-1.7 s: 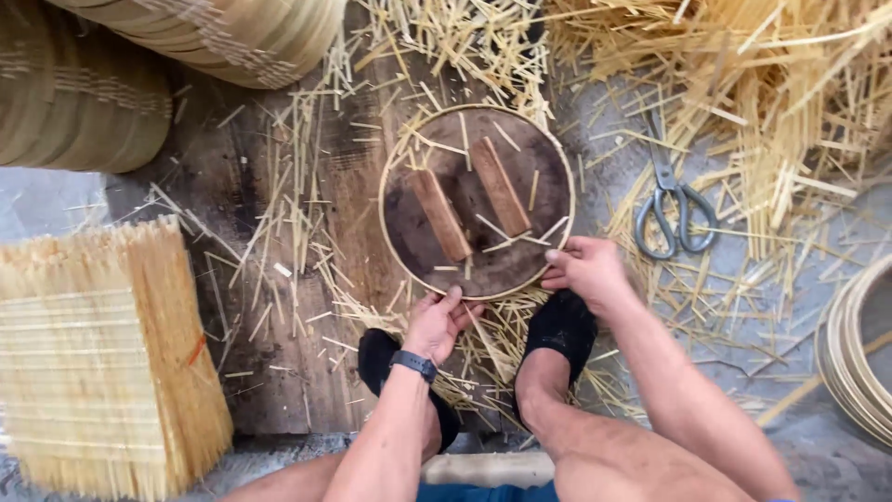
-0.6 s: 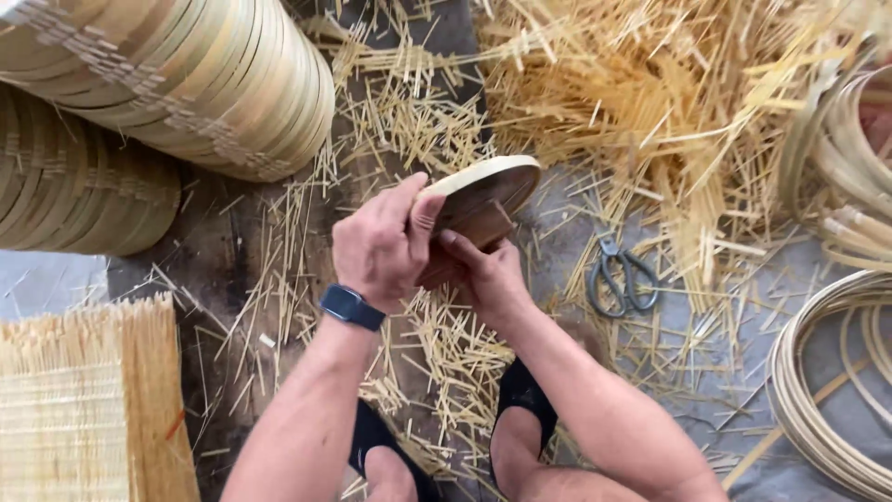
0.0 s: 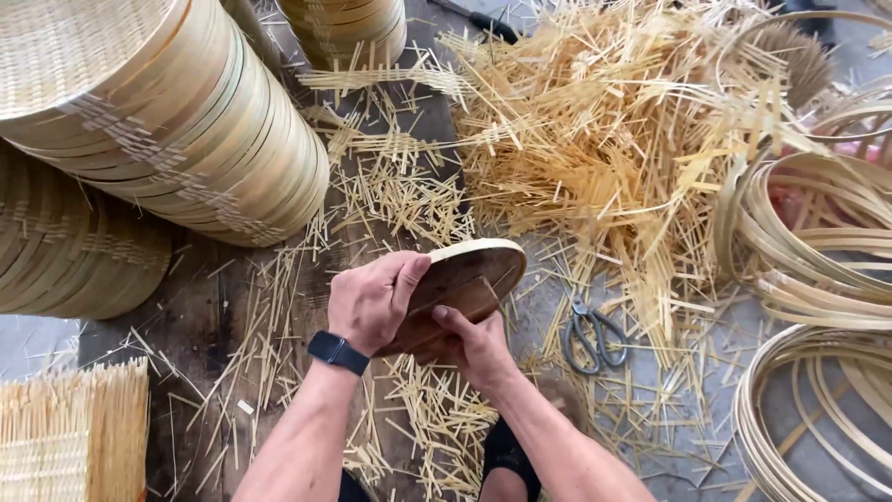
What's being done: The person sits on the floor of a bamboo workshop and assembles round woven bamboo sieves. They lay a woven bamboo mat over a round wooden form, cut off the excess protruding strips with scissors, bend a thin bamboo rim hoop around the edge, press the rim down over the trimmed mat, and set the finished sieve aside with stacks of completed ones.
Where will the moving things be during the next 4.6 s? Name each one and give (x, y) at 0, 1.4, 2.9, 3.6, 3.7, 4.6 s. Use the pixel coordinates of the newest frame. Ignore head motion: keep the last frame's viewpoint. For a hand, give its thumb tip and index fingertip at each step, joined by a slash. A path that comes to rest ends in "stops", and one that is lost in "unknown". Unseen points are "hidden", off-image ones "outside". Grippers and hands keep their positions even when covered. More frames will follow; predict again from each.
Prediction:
round dark wooden form: (453, 297) (495, 400) (396, 341) stops
round woven bamboo sieve: (446, 279) (385, 319) (408, 298) (103, 94) (97, 94) (25, 98)
left hand: (421, 262)/(419, 262) (329, 315)/(325, 293) (392, 402)/(413, 376) (55, 99)/(51, 114) unknown
right hand: (440, 313)/(438, 293) (538, 401)/(512, 380) (471, 429)/(466, 425) (465, 437)/(461, 433) (464, 436)/(459, 432) (468, 430)/(462, 424)

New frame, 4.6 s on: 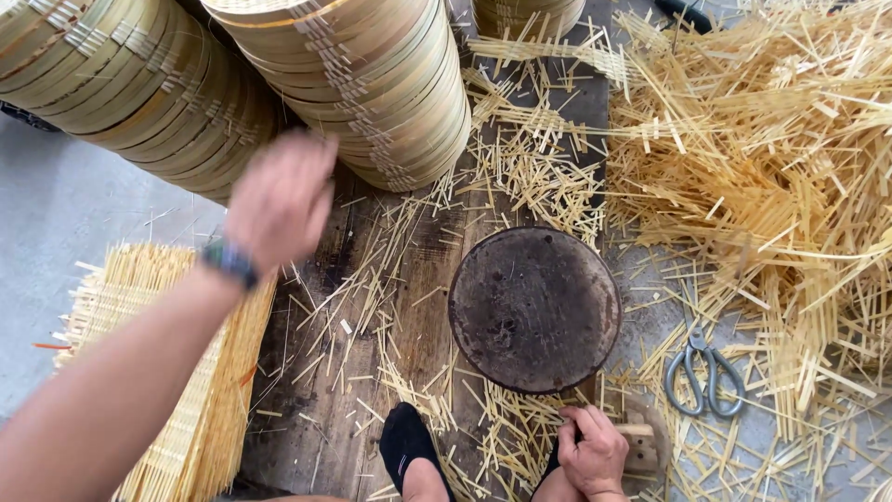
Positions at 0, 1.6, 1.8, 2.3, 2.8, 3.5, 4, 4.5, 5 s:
woven bamboo mat: (153, 370) (171, 316) (180, 332) (210, 334) (363, 317) (549, 296) (546, 295) (557, 289) (554, 287)
left hand: (318, 194)/(316, 140) (156, 360)/(155, 381) (198, 370)/(183, 360) (273, 385)/(237, 352) unknown
right hand: (569, 421)/(564, 413) (572, 419)/(565, 414) (574, 419)/(566, 413) (575, 421)/(566, 414) (601, 393)/(592, 385) (635, 327)/(634, 321) (641, 326)/(642, 320) outside outside

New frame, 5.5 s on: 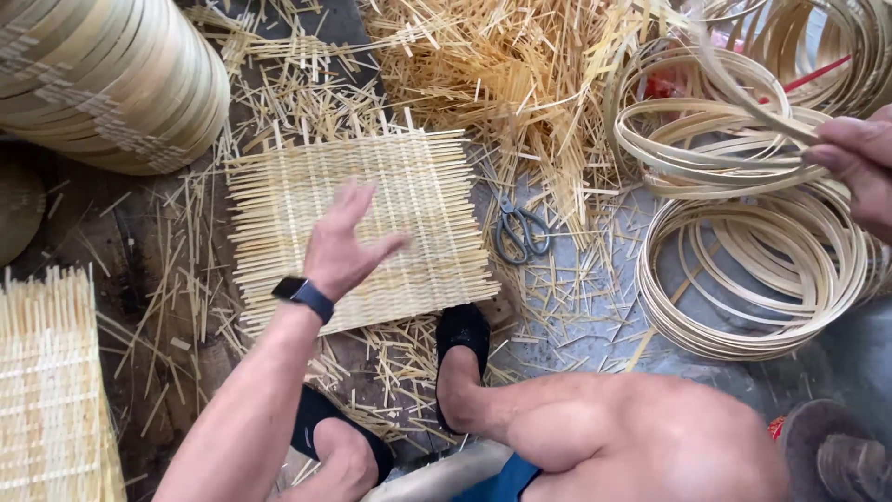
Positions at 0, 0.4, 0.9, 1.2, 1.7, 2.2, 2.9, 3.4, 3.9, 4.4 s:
thin bamboo rim hoop: (760, 77) (432, 170) (382, 230) (387, 241) (369, 232) (349, 233) (356, 249) (348, 241) (349, 244) (349, 234)
left hand: (413, 255)/(374, 190) (207, 171)/(259, 172) (217, 204)/(240, 235) (241, 220)/(261, 243) (222, 223)/(249, 227) (258, 252)/(257, 218) (268, 269)/(254, 259) (262, 265)/(254, 260) (262, 262)/(253, 260) (325, 160)/(326, 151)
right hand: (819, 154)/(825, 141) (586, 37)/(547, 65) (496, 131)/(486, 173) (506, 170)/(488, 197) (491, 187)/(478, 195) (431, 220)/(435, 211) (438, 234)/(443, 228) (432, 231)/(438, 226) (433, 232)/(438, 225) (328, 335)/(316, 280)

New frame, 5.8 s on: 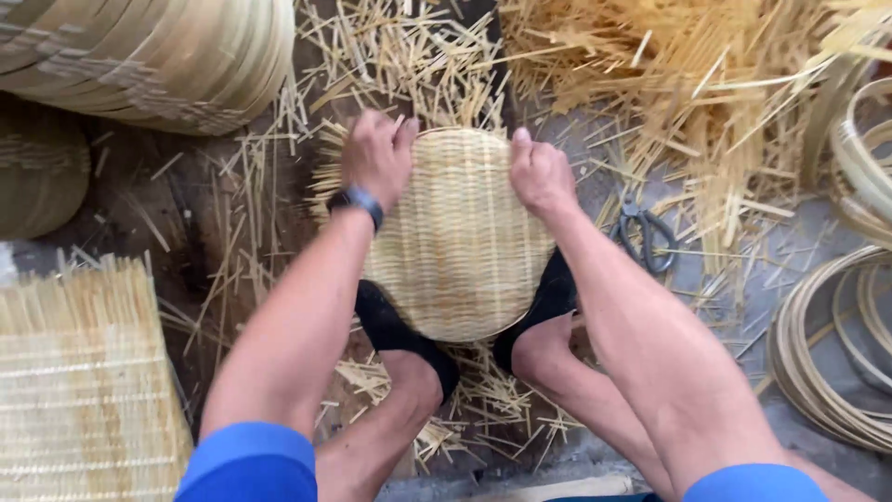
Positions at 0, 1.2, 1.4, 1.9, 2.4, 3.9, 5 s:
round dark wooden form: hidden hidden hidden (501, 256) (458, 271) (474, 279) (474, 297)
woven bamboo mat: (457, 234) (448, 212) (471, 232) (504, 259) (465, 273) (481, 282) (476, 300)
thin bamboo rim hoop: (457, 234) (447, 209) (469, 229) (501, 259) (458, 274) (474, 279) (474, 297)
gray metal scissors: (634, 218) (634, 218) (634, 218) (634, 218) (613, 224) (557, 208) (562, 219)
left hand: (416, 124)/(404, 150) (340, 221)/(332, 218) (355, 213)/(367, 217) (337, 231)/(367, 228) (516, 247)/(425, 241) (512, 305)/(449, 231) (529, 326)/(430, 261)
right hand: (520, 128)/(521, 159) (600, 274)/(602, 252) (563, 237)/(574, 233) (655, 223)/(600, 213) (615, 267)/(642, 243) (578, 232)/(610, 211) (597, 233)/(606, 225)

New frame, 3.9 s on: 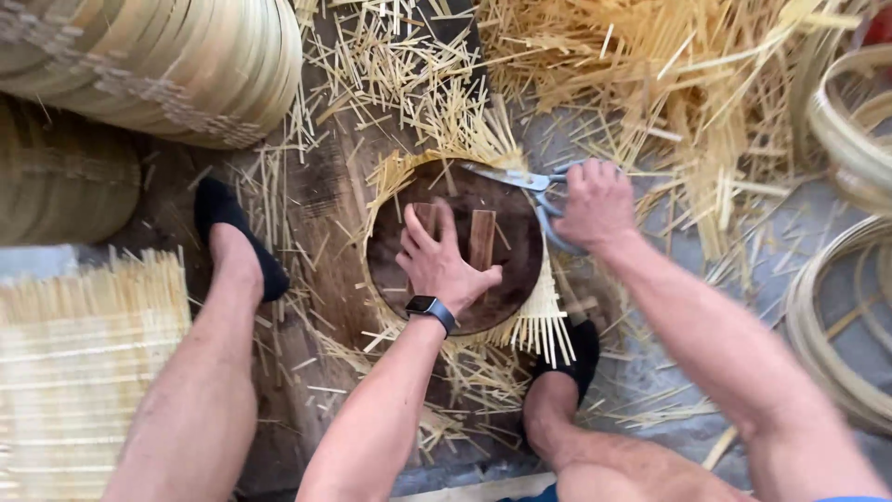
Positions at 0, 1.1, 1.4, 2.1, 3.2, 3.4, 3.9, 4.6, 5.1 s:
round dark wooden form: (454, 247) (451, 261) (452, 260) (454, 267) (444, 266) (447, 268) (454, 261) (445, 271) (445, 275)
woven bamboo mat: (457, 247) (449, 260) (449, 259) (451, 267) (444, 266) (447, 268) (454, 261) (445, 271) (445, 275)
thin bamboo rim hoop: (454, 247) (451, 261) (452, 260) (454, 267) (444, 266) (447, 268) (454, 261) (445, 271) (445, 275)
gray metal scissors: (538, 184) (549, 196) (533, 187) (529, 199) (556, 202) (524, 198) (527, 191) (549, 204) (537, 205)
left hand: (493, 271)/(427, 203) (507, 288)/(408, 228) (496, 279)/(411, 221) (469, 326)/(457, 225) (473, 314)/(468, 225) (467, 322)/(476, 231) (493, 261)/(441, 214) (493, 270)/(473, 242) (498, 296)/(485, 263)
right hand: (559, 204)/(587, 181) (582, 206)/(591, 198) (571, 195)/(576, 180) (562, 204)/(573, 192) (582, 209)/(585, 195) (549, 208)/(566, 189) (550, 216)/(570, 178) (581, 214)/(586, 206) (566, 219)/(581, 203)

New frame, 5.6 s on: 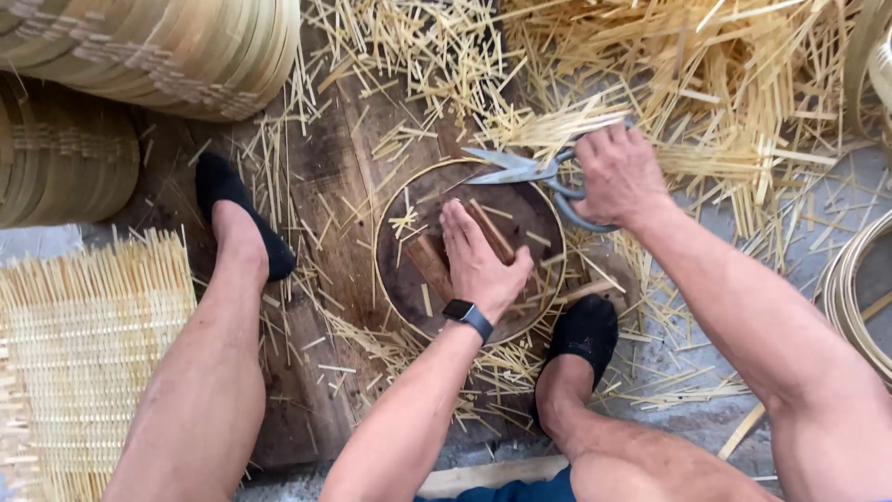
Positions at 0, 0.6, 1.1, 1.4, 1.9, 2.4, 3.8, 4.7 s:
round dark wooden form: (471, 251) (471, 252) (477, 245) (471, 244) (474, 243) (474, 242) (481, 204) (568, 260)
woven bamboo mat: (471, 251) (471, 252) (477, 245) (471, 244) (474, 243) (474, 242) (475, 204) (516, 181)
thin bamboo rim hoop: (471, 251) (471, 252) (477, 245) (471, 244) (474, 243) (474, 242) (475, 204) (510, 178)
gray metal scissors: (544, 172) (550, 173) (642, 157) (653, 157) stops
left hand: (523, 244)/(448, 197) (517, 282)/(489, 202) (505, 159)/(501, 140) (522, 168)/(512, 160) (400, 194)/(394, 193) (386, 248)/(378, 259) (424, 263)/(403, 260) (475, 207)/(455, 162)
right hand: (576, 185)/(584, 147) (585, 182)/(593, 163) (624, 205)/(654, 183) (554, 217)/(562, 219) (560, 251)/(565, 250) (564, 263)/(565, 259) (456, 231)/(494, 203) (599, 270)/(576, 236)

